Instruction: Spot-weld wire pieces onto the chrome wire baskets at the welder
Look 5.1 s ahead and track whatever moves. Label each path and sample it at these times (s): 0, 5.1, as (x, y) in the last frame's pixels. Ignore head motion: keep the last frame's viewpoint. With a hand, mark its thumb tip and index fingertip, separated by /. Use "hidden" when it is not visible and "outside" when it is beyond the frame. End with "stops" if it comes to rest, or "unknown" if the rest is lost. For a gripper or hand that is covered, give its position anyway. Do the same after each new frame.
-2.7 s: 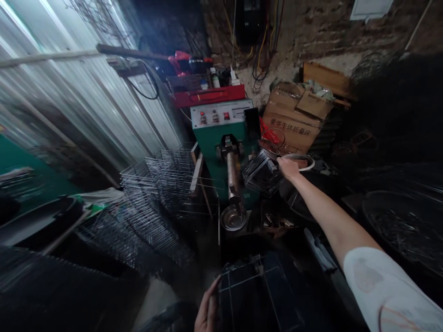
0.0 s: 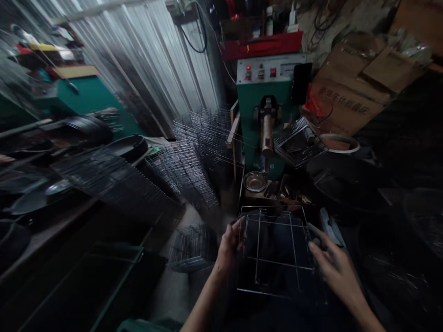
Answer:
chrome wire basket: (276, 252) (279, 243)
left hand: (231, 224)/(245, 218) (246, 228)/(243, 210)

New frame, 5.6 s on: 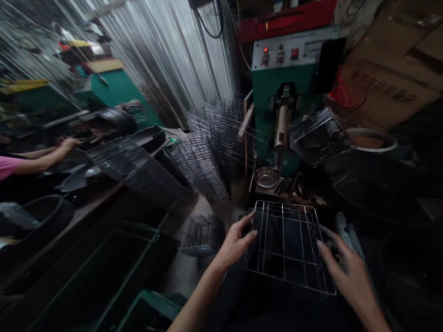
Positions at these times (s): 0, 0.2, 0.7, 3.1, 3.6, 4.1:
chrome wire basket: (287, 247) (290, 248) (287, 245) (267, 225) (274, 236) (282, 250)
left hand: (259, 231)/(257, 210) (258, 233)/(257, 213) (257, 242)/(255, 216) (242, 233)/(243, 223) unknown
right hand: (320, 244)/(319, 227) (321, 248)/(319, 230) (324, 252)/(319, 235) unknown

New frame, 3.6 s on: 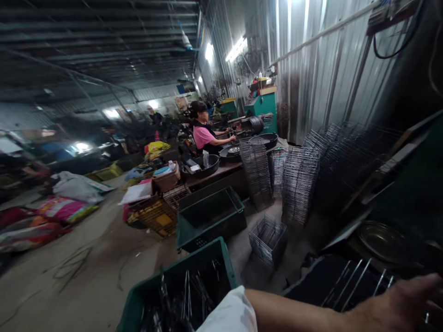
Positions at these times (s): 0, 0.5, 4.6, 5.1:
chrome wire basket: (402, 329) outside (369, 310) (350, 298)

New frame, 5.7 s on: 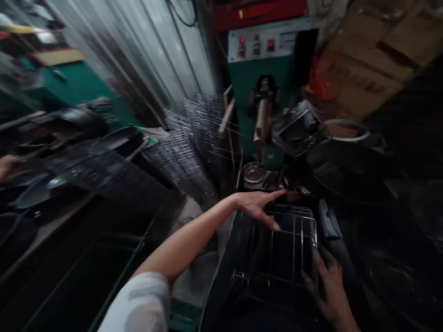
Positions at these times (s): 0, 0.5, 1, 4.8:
chrome wire basket: (277, 251) (281, 207) (276, 228) hidden
left hand: (278, 230)/(287, 189) (270, 220)/(278, 168) (266, 236)/(272, 207) unknown
right hand: (307, 267)/(312, 243) (378, 259)/(376, 250) (352, 247)/(356, 251) unknown

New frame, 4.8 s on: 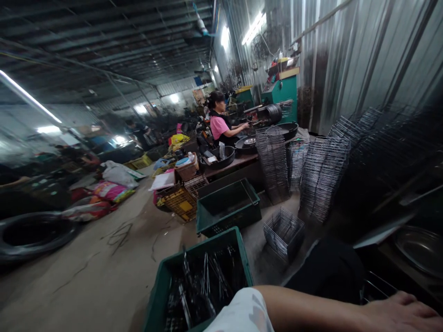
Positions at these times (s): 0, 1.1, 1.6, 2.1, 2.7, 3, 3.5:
chrome wire basket: hidden outside outside (412, 324) (419, 328) outside outside

